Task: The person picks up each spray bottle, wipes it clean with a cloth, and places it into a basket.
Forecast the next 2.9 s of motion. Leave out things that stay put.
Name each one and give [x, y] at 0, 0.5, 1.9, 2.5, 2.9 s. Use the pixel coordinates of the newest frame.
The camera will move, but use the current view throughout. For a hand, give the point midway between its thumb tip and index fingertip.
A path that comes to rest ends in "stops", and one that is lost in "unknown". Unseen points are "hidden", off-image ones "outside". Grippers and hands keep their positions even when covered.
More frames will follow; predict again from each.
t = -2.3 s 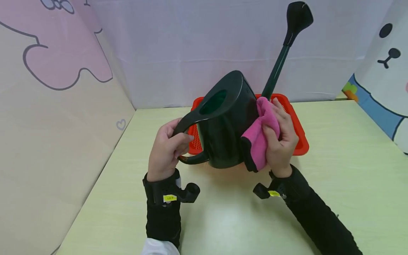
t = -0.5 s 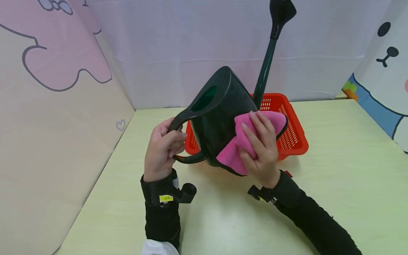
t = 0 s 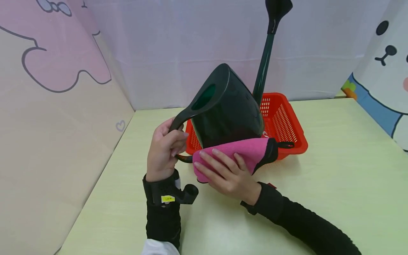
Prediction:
pink cloth with black trim: [236, 156] [248, 144] [240, 156] [262, 134] hidden
right hand: [202, 169] [235, 145] [204, 170] [268, 114] unknown

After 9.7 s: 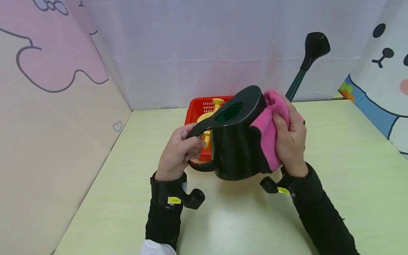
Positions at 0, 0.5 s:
pink cloth with black trim: [270, 130] [246, 153]
right hand: [274, 104] [216, 153]

